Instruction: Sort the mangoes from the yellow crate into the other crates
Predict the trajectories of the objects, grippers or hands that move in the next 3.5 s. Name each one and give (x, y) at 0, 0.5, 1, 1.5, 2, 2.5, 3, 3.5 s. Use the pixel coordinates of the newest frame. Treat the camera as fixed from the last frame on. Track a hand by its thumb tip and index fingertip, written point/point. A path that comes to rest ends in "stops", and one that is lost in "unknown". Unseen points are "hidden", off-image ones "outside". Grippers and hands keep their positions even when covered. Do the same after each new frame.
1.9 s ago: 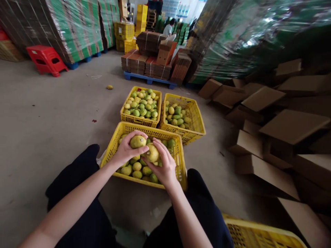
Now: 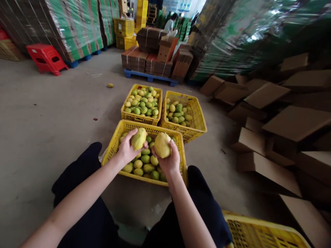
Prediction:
small yellow mango: (139, 139) (145, 141) (147, 145) (143, 140) (142, 140) (152, 135) (152, 134) (138, 146)
plump pale yellow mango: (162, 145) (166, 149) (166, 150) (166, 146) (162, 145) (175, 141) (168, 139) (150, 152)
left hand: (139, 129)/(145, 130) (145, 126)/(149, 132) (146, 131)/(153, 138) (141, 132)/(148, 131) (140, 133)/(141, 131) (157, 144)/(151, 125) (149, 139)/(149, 128) (143, 150)/(141, 149)
right hand: (170, 139)/(161, 138) (173, 138)/(162, 138) (176, 139)/(165, 139) (171, 137)/(163, 136) (167, 139)/(160, 139) (164, 146)/(178, 132) (166, 147)/(173, 133) (149, 142)/(145, 149)

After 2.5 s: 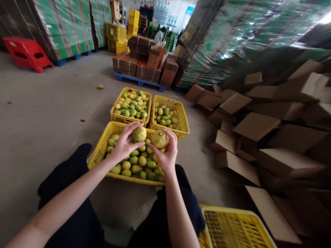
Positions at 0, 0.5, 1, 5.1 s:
small yellow mango: (139, 134) (139, 134) (127, 146) hidden
plump pale yellow mango: (159, 140) (154, 138) (138, 151) hidden
left hand: (143, 143)/(139, 125) (136, 138)/(137, 128) (131, 150)/(129, 149) (124, 155)/(123, 154)
right hand: (150, 144)/(162, 132) (151, 145)/(158, 133) (137, 142)/(133, 148) (162, 139)/(163, 137)

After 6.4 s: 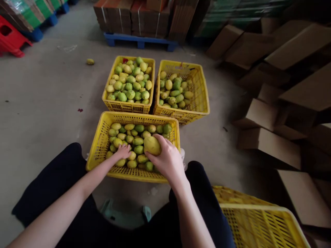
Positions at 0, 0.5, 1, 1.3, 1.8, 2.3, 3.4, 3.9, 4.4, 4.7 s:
yellow mango with a green tip: (152, 145) (164, 147) (163, 147) (162, 140) (154, 155) (149, 152) (138, 147) (143, 163) (145, 161) (138, 165)
large green-yellow mango: hidden hidden (137, 141) (133, 115) (117, 143) (113, 157) (115, 147) (118, 160) (125, 163) (123, 156)
left hand: (130, 153)/(131, 150) (135, 142)/(134, 141) (145, 135)/(142, 136) (126, 109)/(132, 116) (110, 128)/(125, 131) (109, 133)/(121, 149) (111, 132)/(122, 131) (109, 142)/(126, 149) (120, 145)/(132, 141) (120, 142)/(135, 133)
right hand: (149, 151)/(152, 136) (161, 152)/(165, 138) (156, 150)/(165, 135) (152, 144)/(161, 129) (160, 143)/(148, 146) unknown

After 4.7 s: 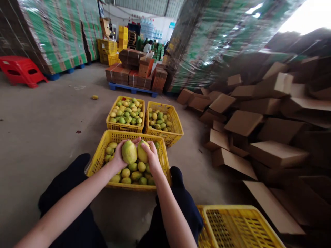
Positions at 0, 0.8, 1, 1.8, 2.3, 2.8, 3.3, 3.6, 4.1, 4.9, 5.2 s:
yellow mango with a green tip: (143, 152) (136, 144) (135, 144) (120, 147) (122, 145) (122, 144) (127, 137) (133, 142) (126, 143) (124, 142) (119, 145)
large green-yellow mango: (129, 152) (127, 152) (127, 153) (134, 147) (137, 148) (139, 149) (141, 143) (148, 141) (143, 142) (147, 150) (141, 148)
left hand: (129, 140)/(139, 135) (128, 140)/(128, 143) (125, 143)/(125, 143) (114, 135)/(121, 140) (116, 136)/(123, 137) (117, 137)/(123, 137) (127, 134)/(127, 129) (135, 149)/(134, 135) (124, 133)/(130, 136) (122, 133)/(130, 131) (117, 136)/(126, 135)
right hand: (142, 142)/(145, 145) (118, 164)/(128, 145) (117, 163)/(127, 146) (131, 151)/(135, 137) (134, 144)/(137, 143) (139, 141)/(137, 143) (140, 144)/(146, 138) (142, 147)/(154, 136) (149, 140)/(147, 137) (150, 138)/(146, 140) (144, 138)/(138, 141)

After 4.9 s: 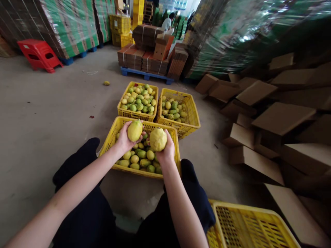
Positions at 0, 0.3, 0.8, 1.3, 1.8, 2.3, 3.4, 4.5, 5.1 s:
yellow mango with a green tip: (134, 130) (129, 132) (126, 132) (122, 131) (127, 136) (126, 133) (134, 136) (133, 129) (131, 131)
large green-yellow mango: (158, 140) (151, 138) (146, 141) (151, 139) (148, 138) (153, 132) (148, 138) (148, 136) (156, 136)
left hand: (132, 121)/(141, 120) (127, 123)/(137, 123) (124, 126)/(133, 128) (124, 132)/(128, 128) (132, 150)/(129, 122) (134, 145)/(125, 117) (129, 140)/(140, 126) (139, 127)/(136, 121) (129, 123)/(139, 124)
right hand: (163, 128)/(157, 130) (156, 127)/(149, 130) (149, 131)/(141, 135) (157, 132)/(148, 137) (151, 130)/(147, 133) (143, 138)/(159, 121) (146, 142)/(151, 130) (137, 142)/(150, 130) (152, 143)/(151, 129)

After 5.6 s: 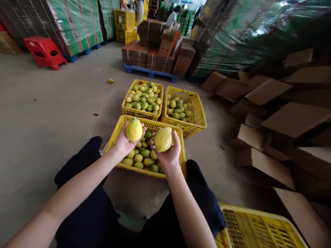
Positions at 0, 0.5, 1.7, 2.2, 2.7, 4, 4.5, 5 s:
yellow mango with a green tip: (134, 130) (133, 132) (136, 137) (144, 134) (144, 133) (142, 133) (128, 121) (139, 103)
large green-yellow mango: (163, 139) (163, 142) (161, 142) (161, 142) (163, 141) (157, 140) (201, 140) (214, 147)
left hand: (131, 123)/(138, 119) (133, 126)/(140, 124) (136, 124)/(141, 125) (143, 121)/(146, 124) (142, 121)/(150, 121) (139, 121)/(142, 121) (126, 115)/(130, 114) (143, 99)/(141, 98)
right hand: (174, 129)/(159, 129) (171, 129)/(159, 131) (169, 127)/(159, 131) (167, 127)/(159, 132) (171, 129)/(162, 131) (160, 130)/(161, 132) (211, 131)/(200, 129) (226, 139)/(213, 138)

